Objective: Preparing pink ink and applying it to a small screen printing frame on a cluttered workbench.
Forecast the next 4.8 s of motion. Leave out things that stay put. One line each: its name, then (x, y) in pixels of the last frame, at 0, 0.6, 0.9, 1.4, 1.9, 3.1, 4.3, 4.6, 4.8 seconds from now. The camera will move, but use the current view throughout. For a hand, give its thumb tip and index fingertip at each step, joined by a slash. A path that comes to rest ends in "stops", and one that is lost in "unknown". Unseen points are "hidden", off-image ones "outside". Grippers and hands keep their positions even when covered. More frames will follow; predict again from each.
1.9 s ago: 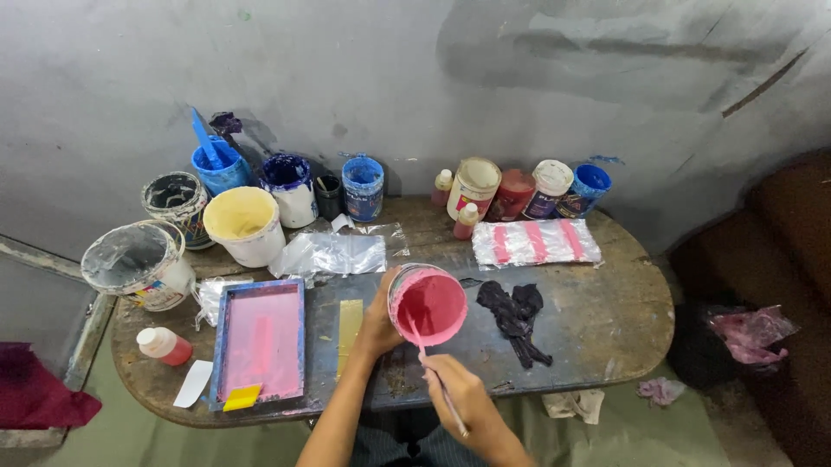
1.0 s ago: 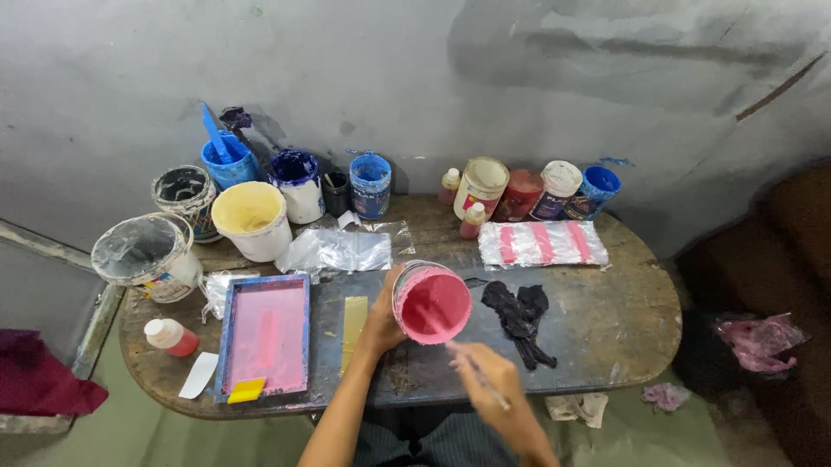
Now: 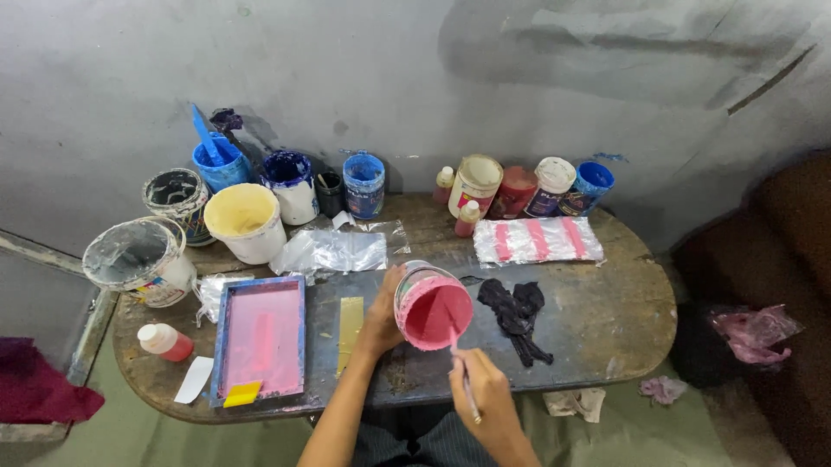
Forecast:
pink-coated stirring stick: (462, 366) (471, 368) (443, 376) (443, 364) (434, 366) (451, 351) (453, 351) (446, 362) (443, 361)
right hand: (455, 365)/(447, 358) (464, 355)/(455, 341) (433, 370)/(423, 358) (434, 360)/(423, 349) (424, 364)/(414, 343) (443, 344)/(433, 330) (444, 339)/(428, 328) (437, 357)/(432, 334) (433, 356)/(422, 338)

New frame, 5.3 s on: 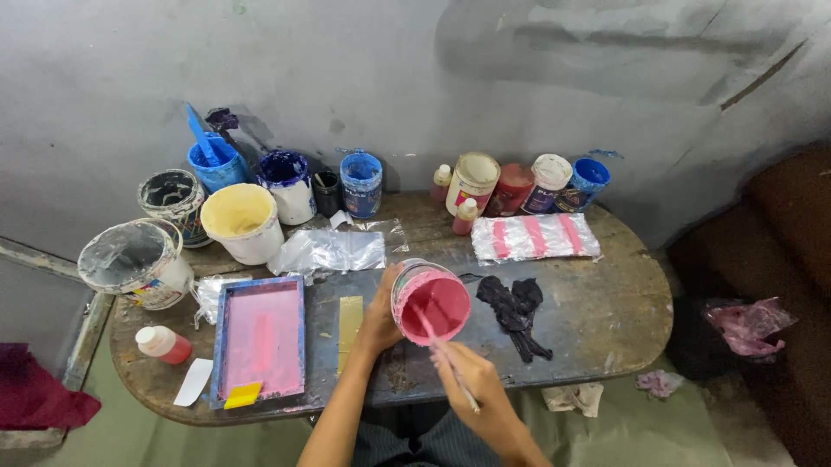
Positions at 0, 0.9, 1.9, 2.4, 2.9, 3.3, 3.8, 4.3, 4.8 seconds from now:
pink-coated stirring stick: (445, 358) (453, 357) (444, 350) (442, 358) (456, 356) (447, 379) (459, 360) (451, 372) (443, 369)
right hand: (436, 361)/(428, 335) (445, 356)/(434, 337) (438, 346)/(429, 328) (433, 355)/(424, 341) (445, 347)/(435, 335) (439, 364)/(425, 364) (453, 353)/(451, 363) (445, 366)/(435, 356) (435, 360)/(421, 350)

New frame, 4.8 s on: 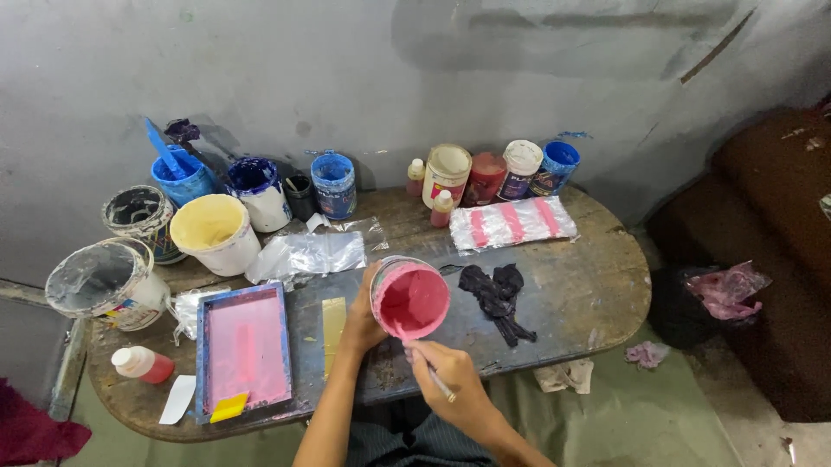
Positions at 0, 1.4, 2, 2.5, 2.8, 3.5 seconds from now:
pink-coated stirring stick: (423, 362) (417, 364) (440, 350) (418, 363) (429, 368) (445, 366)
right hand: (414, 354)/(401, 345) (408, 362)/(395, 344) (429, 346)/(422, 323) (412, 370)/(398, 348) (421, 370)/(408, 354) (435, 363)/(423, 348)

